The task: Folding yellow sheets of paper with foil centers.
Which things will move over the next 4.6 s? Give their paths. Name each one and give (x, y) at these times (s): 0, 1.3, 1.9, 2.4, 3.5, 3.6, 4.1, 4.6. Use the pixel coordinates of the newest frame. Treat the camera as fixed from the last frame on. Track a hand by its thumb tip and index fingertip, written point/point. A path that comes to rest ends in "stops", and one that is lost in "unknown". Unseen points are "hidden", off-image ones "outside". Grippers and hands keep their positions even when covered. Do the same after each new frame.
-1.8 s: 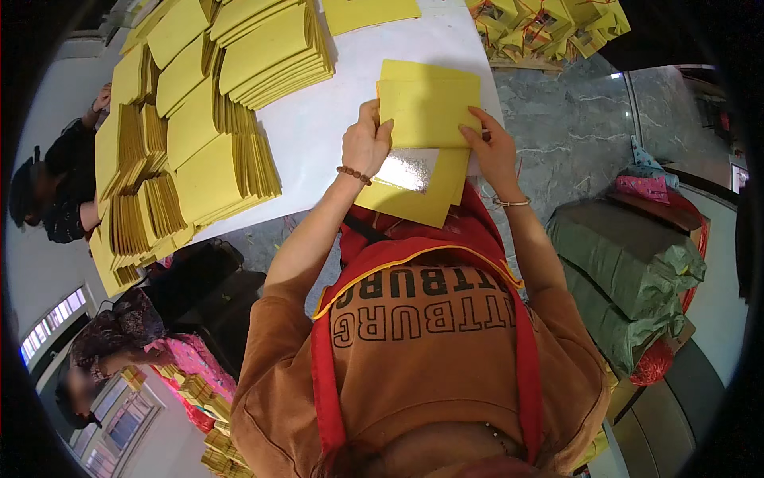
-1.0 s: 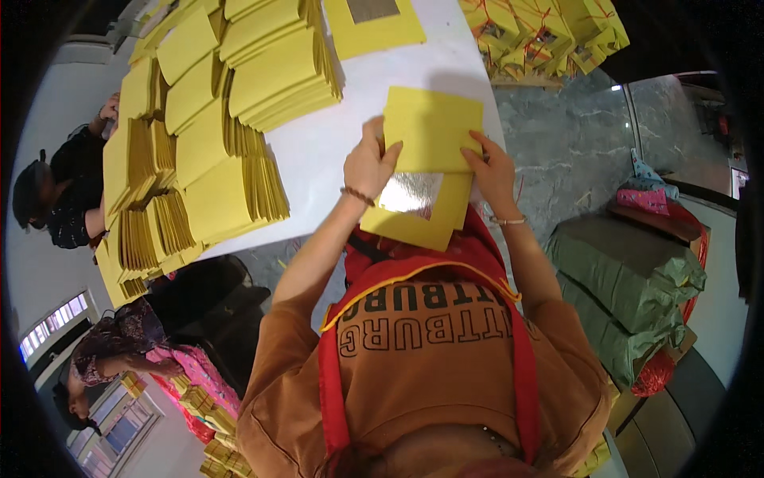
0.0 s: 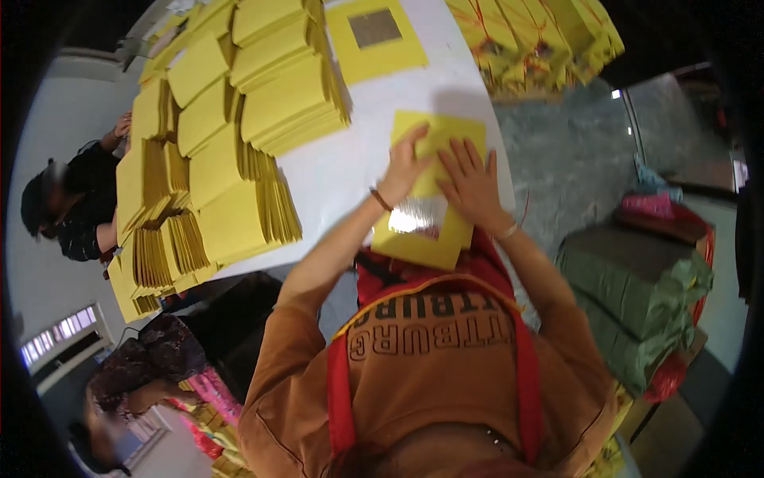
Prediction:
folded bundle of yellow foil paper: (437, 153) outside outside outside hidden hidden hidden hidden
stack of yellow sheets with foil centers: (419, 220) (419, 220) (419, 220) (419, 220) (426, 176) (428, 174) (433, 171) (443, 175)
left hand: (429, 156)/(424, 124) outside outside outside (412, 211)/(403, 180) (418, 206)/(407, 175) (417, 198)/(419, 168) (420, 193)/(419, 161)
right hand: (442, 180)/(443, 149) (447, 228)/(447, 196) (450, 232)/(445, 201) (447, 232)/(444, 197) (471, 205)/(481, 182) (469, 205)/(478, 181) (464, 232)/(473, 212) (477, 228)/(480, 217)

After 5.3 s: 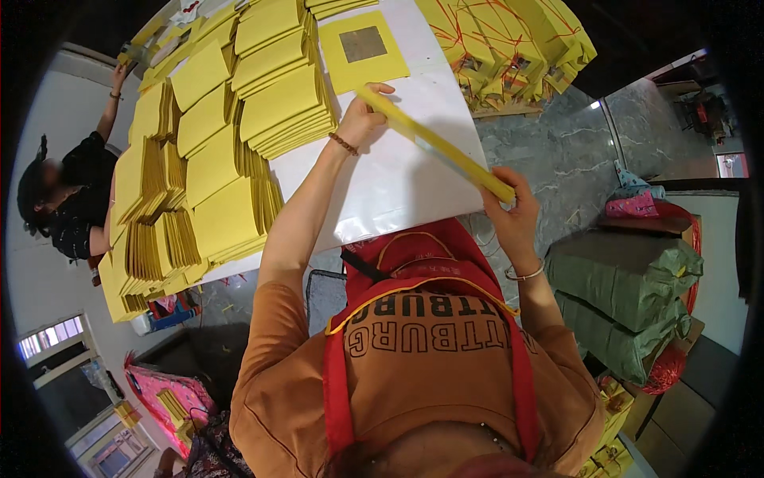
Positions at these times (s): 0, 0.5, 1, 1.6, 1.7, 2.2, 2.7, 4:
stack of yellow sheets with foil centers: (434, 143) (437, 143) (444, 139) (407, 148) (405, 158) (401, 174) (389, 171) (374, 184)
left hand: (387, 117)/(392, 93) (392, 124)/(395, 96) (379, 117)/(370, 94) (401, 155)/(401, 135) (403, 165)/(403, 138) (431, 187)/(422, 153) (425, 184)/(415, 168) (406, 178)/(406, 171)
right hand: (483, 193)/(489, 169) (473, 178)/(486, 152) (475, 165)/(477, 155) (394, 233)/(405, 187) (412, 201)/(416, 167) (452, 162)/(417, 156) (447, 160)/(421, 159) (420, 181)/(412, 169)

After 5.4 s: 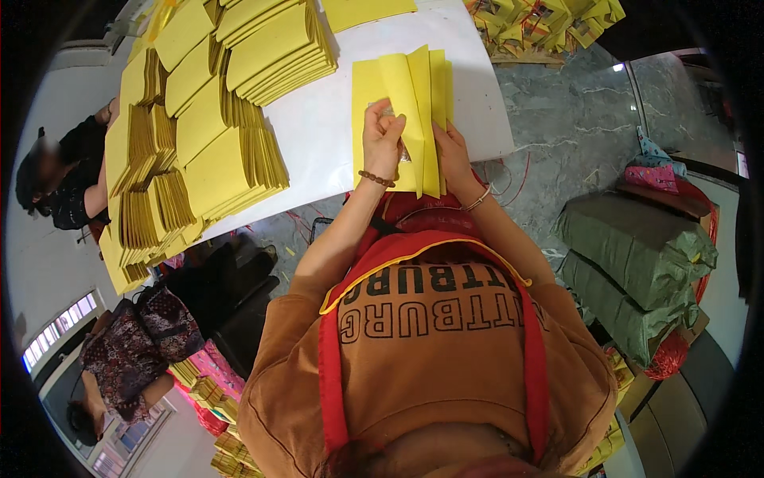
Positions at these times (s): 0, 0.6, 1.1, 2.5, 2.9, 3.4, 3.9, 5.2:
left hand: (403, 117)/(399, 106) (405, 117)/(391, 103) (424, 116)/(412, 101) (403, 116)/(394, 98) (414, 114)/(415, 114) (410, 113)/(409, 114) (407, 110)/(400, 99) (418, 109)/(408, 97)

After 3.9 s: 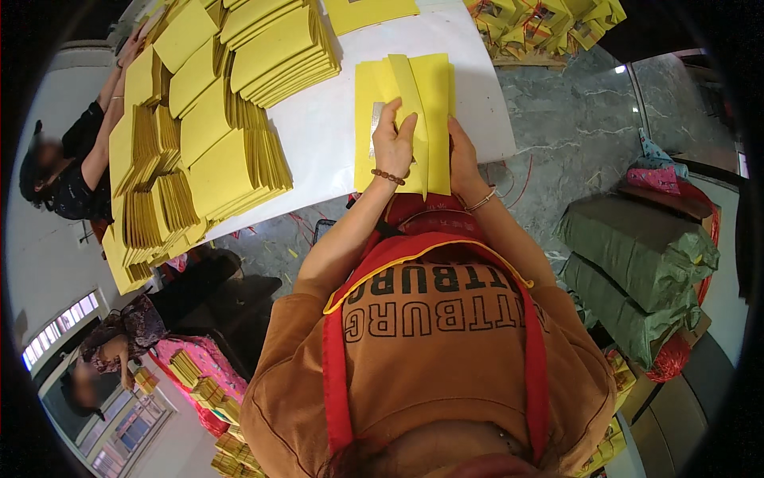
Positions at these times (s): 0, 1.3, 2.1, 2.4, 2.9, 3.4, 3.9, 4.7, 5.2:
left hand: (410, 112)/(403, 101) (421, 112)/(410, 99) (413, 112)/(410, 118) (416, 110)/(413, 115) (418, 112)/(410, 119) (418, 113)/(409, 121) (410, 109)/(401, 103) (426, 111)/(415, 99) (426, 110)/(418, 102)
right hand: (451, 118)/(430, 113) (430, 123)/(424, 111) (441, 119)/(425, 112) unknown

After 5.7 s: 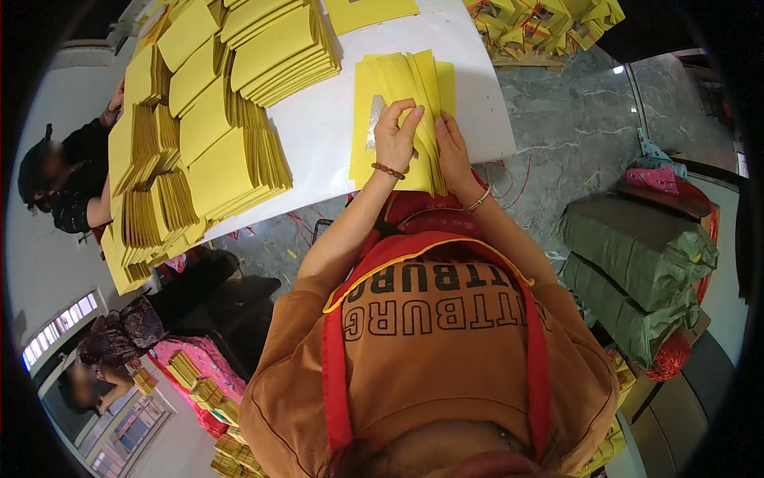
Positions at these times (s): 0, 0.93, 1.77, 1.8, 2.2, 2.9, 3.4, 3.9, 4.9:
thin bundle of yellow foil paper: (415, 119) (417, 118) (413, 118) (413, 118) (414, 118) (417, 119) (408, 111) (386, 59) (411, 86)
left hand: (419, 109)/(415, 106) (417, 110)/(413, 108) (416, 104)/(416, 104) (416, 104)/(417, 105) (414, 103)/(417, 103) (410, 102)/(408, 86) (388, 83)/(354, 42) (340, 54)/(338, 35) (362, 96)/(334, 66)
right hand: (438, 121)/(430, 110) (439, 121)/(436, 111) (428, 127)/(430, 113) (429, 126)/(430, 113) (435, 123)/(429, 114) (426, 129)/(421, 114) (445, 122)/(432, 101) (487, 90)/(463, 49) (468, 95)/(474, 63)

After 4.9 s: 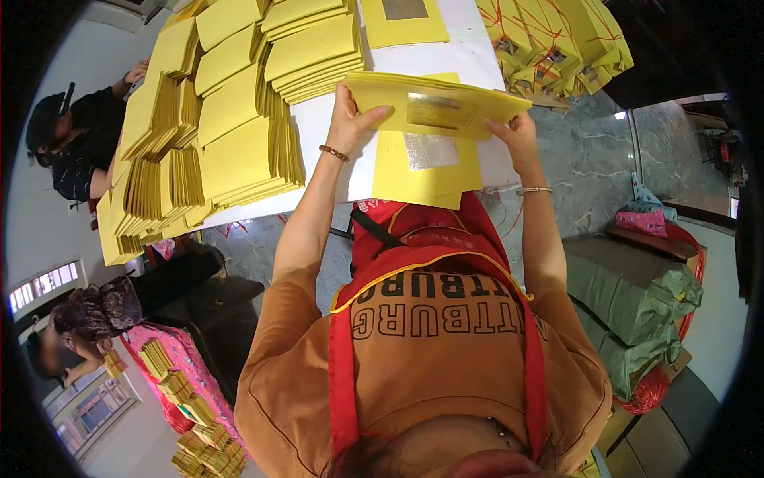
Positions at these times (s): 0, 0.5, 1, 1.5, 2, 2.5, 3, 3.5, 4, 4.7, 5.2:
thin bundle of yellow foil paper: (434, 108) (439, 99) (434, 110) (452, 92) (447, 140) (438, 142) (439, 125) stops
left hand: (389, 109)/(366, 77) (381, 103)/(366, 78) (377, 105)/(374, 91) (403, 136)/(422, 116) (404, 152)/(427, 133) (402, 167)/(417, 154) (410, 141)/(399, 128) (399, 141)/(398, 122) (400, 139)/(399, 123) (406, 135)/(404, 118) (453, 144)/(451, 113)
right hand: (484, 123)/(493, 95) (481, 124)/(490, 95) (478, 124)/(474, 108) (484, 121)/(477, 112) (473, 195)/(477, 175) (479, 171)/(475, 158) (475, 137)/(480, 121) (469, 136)/(475, 118) (467, 136)/(475, 119) (466, 136)/(474, 121) (468, 129)/(483, 107)

